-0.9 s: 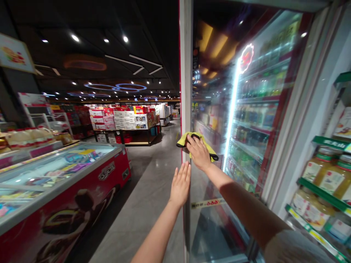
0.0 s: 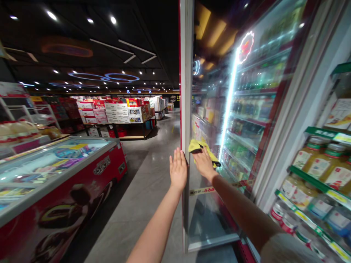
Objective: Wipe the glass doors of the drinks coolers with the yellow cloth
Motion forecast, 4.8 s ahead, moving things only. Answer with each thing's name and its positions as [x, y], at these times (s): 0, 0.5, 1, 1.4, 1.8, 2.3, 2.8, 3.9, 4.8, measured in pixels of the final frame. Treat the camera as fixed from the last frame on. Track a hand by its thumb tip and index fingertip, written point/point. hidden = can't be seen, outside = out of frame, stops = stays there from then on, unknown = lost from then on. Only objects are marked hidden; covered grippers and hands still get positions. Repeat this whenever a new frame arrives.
yellow cloth with black trim: [203, 152] [210, 148] [220, 152] [238, 147] [249, 144] [261, 142] [267, 140] [262, 136] [242, 130]
left hand: [183, 164]/[183, 150] [186, 162]/[192, 149] [194, 161]/[203, 148] [209, 161]/[213, 141] [206, 157]/[213, 140] [224, 156]/[235, 143] [223, 156]/[235, 142] [221, 154]/[231, 141] [218, 154]/[229, 142]
right hand: [196, 157]/[188, 151] [201, 152]/[197, 144] [215, 152]/[209, 147] [231, 147]/[227, 142] [242, 143]/[239, 140] [253, 142]/[249, 139] [260, 140]/[256, 138] [256, 134]/[251, 133] [235, 132]/[230, 128]

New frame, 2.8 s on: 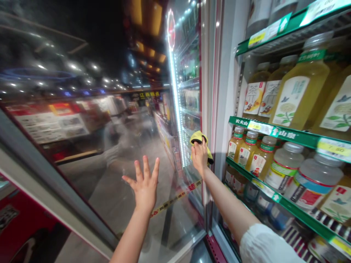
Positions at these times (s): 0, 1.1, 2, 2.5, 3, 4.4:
yellow cloth with black trim: [201, 145] [194, 141] [166, 142] [151, 147] [127, 155] [103, 159]
left hand: [153, 179]/[158, 160] [152, 176]/[156, 159] [147, 178]/[155, 160] [110, 193]/[115, 171] [86, 197]/[103, 176] [82, 201]/[86, 182]
right hand: [193, 147]/[190, 144] [187, 141]/[183, 139] [157, 147]/[151, 142] [139, 153]/[132, 149] [116, 163]/[106, 159] [79, 171]/[73, 172]

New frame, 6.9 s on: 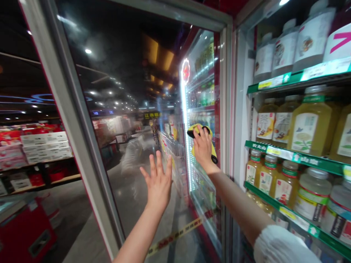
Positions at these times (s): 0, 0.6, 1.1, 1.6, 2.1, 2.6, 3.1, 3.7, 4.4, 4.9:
yellow cloth with black trim: [202, 141] [217, 136] [218, 124] [205, 122] [186, 126] [164, 135] [148, 140] [134, 145] [127, 130] [148, 134]
left hand: [164, 176]/[170, 155] [169, 175]/[175, 153] [170, 175]/[173, 154] [169, 175]/[173, 154] [168, 174]/[174, 154] [138, 181]/[142, 158] [120, 186]/[128, 162] [111, 189]/[124, 168] [117, 190]/[124, 168] [118, 189]/[123, 168]
right hand: [196, 142]/[192, 132] [211, 135]/[208, 127] [212, 121]/[210, 110] [200, 121]/[196, 112] [180, 128]/[173, 120] [160, 137]/[148, 128] [140, 143]/[127, 136] [119, 151]/[105, 151] [114, 137]/[100, 131] [134, 136]/[123, 124]

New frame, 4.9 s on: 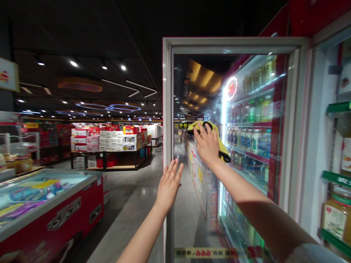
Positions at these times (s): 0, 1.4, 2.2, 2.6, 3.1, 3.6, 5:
yellow cloth with black trim: [208, 139] [264, 132] [282, 133] [282, 141] [276, 129] [269, 132] [215, 128]
left hand: [176, 182]/[182, 165] [211, 166]/[218, 141] [211, 161]/[218, 140] [210, 161]/[218, 141] [210, 162]/[217, 142] [210, 166]/[218, 143] [175, 168]/[186, 149]
right hand: [196, 139]/[190, 128] [253, 128]/[250, 119] [275, 129]/[271, 118] [274, 134]/[270, 123] [267, 123]/[260, 115] [255, 128]/[246, 122] [202, 128]/[196, 121]

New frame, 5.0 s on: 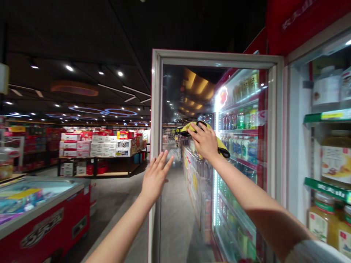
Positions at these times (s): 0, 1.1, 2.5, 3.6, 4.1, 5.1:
yellow cloth with black trim: [203, 137] [183, 129] [200, 119] [253, 130] [266, 132] [263, 122]
left hand: [164, 177]/[174, 157] [163, 179]/[172, 162] [183, 146]/[182, 128] [216, 146]/[221, 126] [214, 142]/[222, 125] [213, 141]/[219, 125]
right hand: [191, 136]/[185, 130] [171, 133]/[162, 132] [192, 120]/[186, 109] [246, 123]/[244, 113] [258, 126]/[257, 115] [254, 114]/[250, 106]

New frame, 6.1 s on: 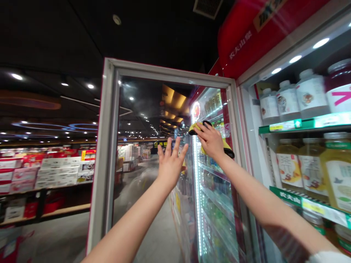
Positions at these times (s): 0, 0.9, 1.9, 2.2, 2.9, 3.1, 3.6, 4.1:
yellow cloth with black trim: [211, 137] [177, 137] [146, 144] [142, 138] [132, 149] [130, 138] [133, 166] [132, 123]
left hand: [183, 169]/[187, 146] [134, 168]/[139, 147] [117, 186]/[127, 165] [117, 187]/[126, 167] [113, 202]/[117, 179] [112, 203]/[117, 180] [111, 200]/[108, 176] [115, 185]/[113, 161]
right hand: [196, 134]/[191, 128] [162, 136]/[156, 130] [135, 147]/[121, 141] [130, 139]/[120, 131] [121, 151]/[104, 146] [120, 139]/[105, 131] [122, 167]/[106, 164] [122, 123]/[108, 111]

